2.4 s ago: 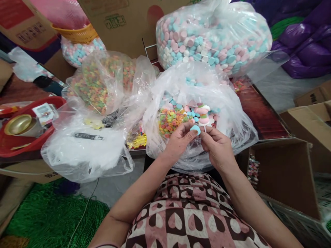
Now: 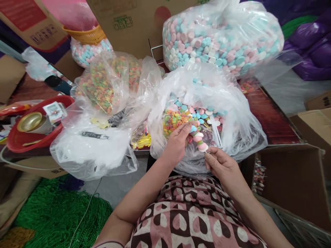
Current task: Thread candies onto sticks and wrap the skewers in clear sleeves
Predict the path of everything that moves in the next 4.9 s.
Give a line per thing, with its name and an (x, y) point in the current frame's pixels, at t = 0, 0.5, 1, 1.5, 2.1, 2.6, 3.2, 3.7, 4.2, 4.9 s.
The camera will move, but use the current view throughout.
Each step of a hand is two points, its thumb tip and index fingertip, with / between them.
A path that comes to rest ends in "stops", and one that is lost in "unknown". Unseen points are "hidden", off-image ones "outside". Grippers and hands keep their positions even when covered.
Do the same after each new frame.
candy skewer with pink marshmallows: (201, 143) (215, 141) hidden hidden hidden (251, 114) stops
blue marshmallow: (193, 129) (204, 124) hidden hidden hidden (249, 106) stops
white stick: hidden hidden hidden (216, 134) (215, 129) (205, 124) (207, 124) (214, 126) (206, 109) (205, 110)
left hand: (192, 122)/(196, 122) (194, 123)/(198, 120) (189, 126)/(191, 123) (192, 128)/(195, 126) (187, 127)/(189, 125) (194, 128)/(196, 123) (203, 87)/(205, 75) (191, 108)/(190, 111) (191, 109)/(190, 109) (188, 122)/(187, 120)
right hand: (205, 152)/(201, 152) (223, 151)/(216, 155) unknown

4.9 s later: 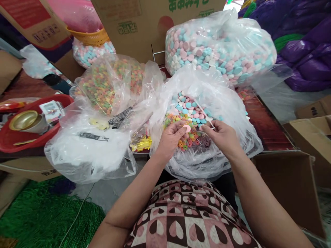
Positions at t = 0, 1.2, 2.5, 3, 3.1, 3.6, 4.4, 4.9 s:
white stick: (205, 115) (199, 144) (218, 136) (218, 138) (214, 139) (200, 144) (203, 141) (200, 144)
pink marshmallow: (187, 128) (190, 131) (221, 142) (220, 144) (217, 146) (204, 149) (207, 148) (204, 150)
orange gummy ring: hidden hidden hidden hidden hidden (189, 129) (204, 143) (201, 146)
yellow gummy ring: hidden hidden hidden hidden hidden hidden (193, 126) (196, 133)
left hand: (190, 126)/(188, 124) (193, 130)/(190, 127) (196, 136)/(197, 130) (192, 138)/(191, 139) (191, 135)/(191, 136) (188, 131)/(189, 130) (194, 130)/(191, 131) (198, 133)/(194, 136)
right hand: (200, 126)/(203, 131) (203, 156)/(197, 159) (220, 148)/(213, 150) (221, 151)/(213, 152) (218, 153)/(209, 154) (205, 156)/(198, 158) (208, 153)/(200, 155) (205, 158)/(197, 159)

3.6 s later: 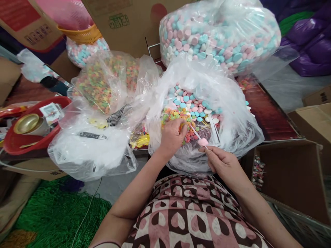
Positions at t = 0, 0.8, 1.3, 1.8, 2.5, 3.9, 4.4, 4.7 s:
white stick: (199, 137) (202, 135) (198, 138) (218, 129) (224, 127) (199, 109) (202, 110) (205, 129)
pink marshmallow: (203, 143) (205, 141) (202, 143) (220, 137) (226, 136) (202, 118) (206, 119) (209, 134)
orange gummy ring: (187, 123) (202, 136) (199, 139) (220, 133) (225, 132) (200, 114) (204, 115) (205, 129)
yellow gummy ring: hidden (190, 120) (193, 127) (219, 131) (225, 130) (200, 112) (203, 113) (204, 127)
left hand: (186, 124)/(187, 124) (191, 123)/(189, 125) (194, 126)/(191, 130) (202, 119)/(204, 120) (197, 108)/(197, 108) (198, 120)/(197, 123) (201, 127)/(203, 124) (195, 122)/(195, 123)
right hand: (203, 149)/(197, 151) (207, 146)/(198, 149) (204, 151)/(196, 153) (218, 143)/(211, 145) (224, 141)/(217, 145) (196, 125)/(197, 131) (201, 125)/(202, 130) (209, 140)/(203, 142)

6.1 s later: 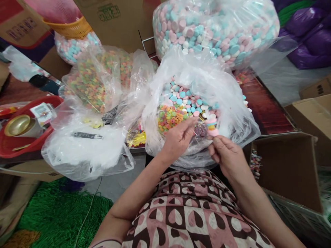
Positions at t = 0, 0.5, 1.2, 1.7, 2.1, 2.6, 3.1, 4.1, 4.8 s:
white stick: (212, 129) (220, 127) (204, 133) (200, 135) (202, 133) (213, 127) (201, 135) (203, 132) (224, 126)
pink marshmallow: (213, 132) (222, 132) (208, 139) (203, 140) (205, 138) (215, 134) (204, 141) (205, 138) (225, 133)
orange gummy ring: (212, 128) (220, 128) (205, 135) (201, 136) (202, 134) (214, 129) (201, 137) (203, 134) (224, 128)
yellow gummy ring: (212, 127) (220, 126) (204, 133) (200, 135) hidden hidden hidden hidden hidden
blue and pink marshmallow: (211, 122) (220, 121) (202, 128) (198, 131) (201, 130) (212, 123) (199, 132) (201, 129) (224, 122)
orange gummy ring: hidden hidden (189, 116) (192, 126) (197, 126) (211, 120) (196, 129) (199, 125) (224, 118)
green gummy ring: hidden hidden hidden hidden hidden hidden (187, 119) (197, 123) (223, 115)
left hand: (194, 127)/(200, 120) (195, 126)/(193, 126) (187, 117)/(187, 121) (191, 121)/(190, 123) (196, 126)/(197, 129) (186, 132)/(184, 133) (186, 117)/(183, 120) (194, 123)/(194, 124) (196, 108)/(193, 111)
right hand: (212, 137)/(207, 139) (220, 137)/(214, 139) (210, 142)/(203, 147) (205, 145)/(199, 149) (205, 143)/(201, 145) (214, 138)/(209, 141) (207, 144)/(201, 149) (206, 141)/(201, 146) (221, 138)/(214, 138)

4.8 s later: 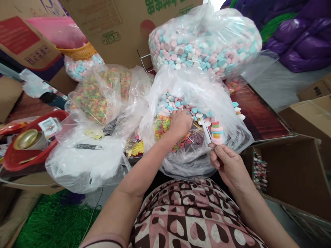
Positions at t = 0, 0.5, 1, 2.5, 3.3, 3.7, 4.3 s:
white stick: (217, 134) (212, 134) (212, 134) (197, 124) (195, 142) (190, 144) (187, 143)
pink marshmallow: (218, 141) (213, 141) (213, 141) (200, 130) (200, 148) (194, 149) (191, 147)
orange gummy ring: (217, 136) (212, 137) (212, 137) (197, 126) (197, 145) (191, 146) (187, 144)
blue and pink marshmallow: (217, 130) (212, 131) (212, 131) (197, 121) (194, 139) (190, 140) (185, 139)
orange gummy ring: (216, 126) (211, 127) (211, 127) (194, 118) (191, 136) hidden hidden
green gummy ring: (215, 123) (211, 124) (211, 124) (192, 116) (189, 135) hidden hidden
blue marshmallow: hidden hidden hidden (193, 135) (183, 127) (185, 130) (179, 131)
left hand: (192, 117)/(189, 119) (185, 114)/(186, 118) (191, 119)/(191, 117) (193, 137)/(194, 135) (183, 130)/(181, 125) (181, 133)/(185, 128) (177, 123)/(182, 126)
right hand: (214, 146)/(209, 146) (210, 145)/(206, 147) (211, 145)/(208, 149) (194, 136)/(194, 135) (201, 155)/(196, 157) (194, 155)/(188, 158) (191, 153)/(190, 150)

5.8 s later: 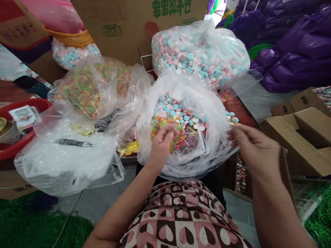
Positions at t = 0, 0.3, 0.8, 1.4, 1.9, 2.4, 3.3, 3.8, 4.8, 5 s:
white stick: hidden (200, 131) (200, 130) (202, 127) (218, 138) (201, 124) (197, 121) (198, 122) (192, 132) (196, 123)
blue and pink marshmallow: hidden hidden hidden hidden hidden (185, 120) (184, 134) (186, 136) (184, 134) (179, 135)
left hand: (172, 130)/(176, 128) (170, 131)/(174, 130) (168, 130)/(170, 129) (178, 120)/(179, 123) (193, 121)/(193, 120) (187, 122)/(189, 119) (187, 136)/(185, 131) (185, 136)/(189, 132) (187, 135)/(181, 136) (183, 133)/(178, 133)
right hand: (234, 128)/(229, 123) (201, 133)/(202, 132) (202, 132)/(203, 137) (201, 132)/(201, 132) (213, 131)/(211, 127) (201, 134)/(200, 133) (190, 132)/(189, 137) (188, 134)/(188, 135) (187, 139)/(186, 137) (193, 137)/(187, 136)

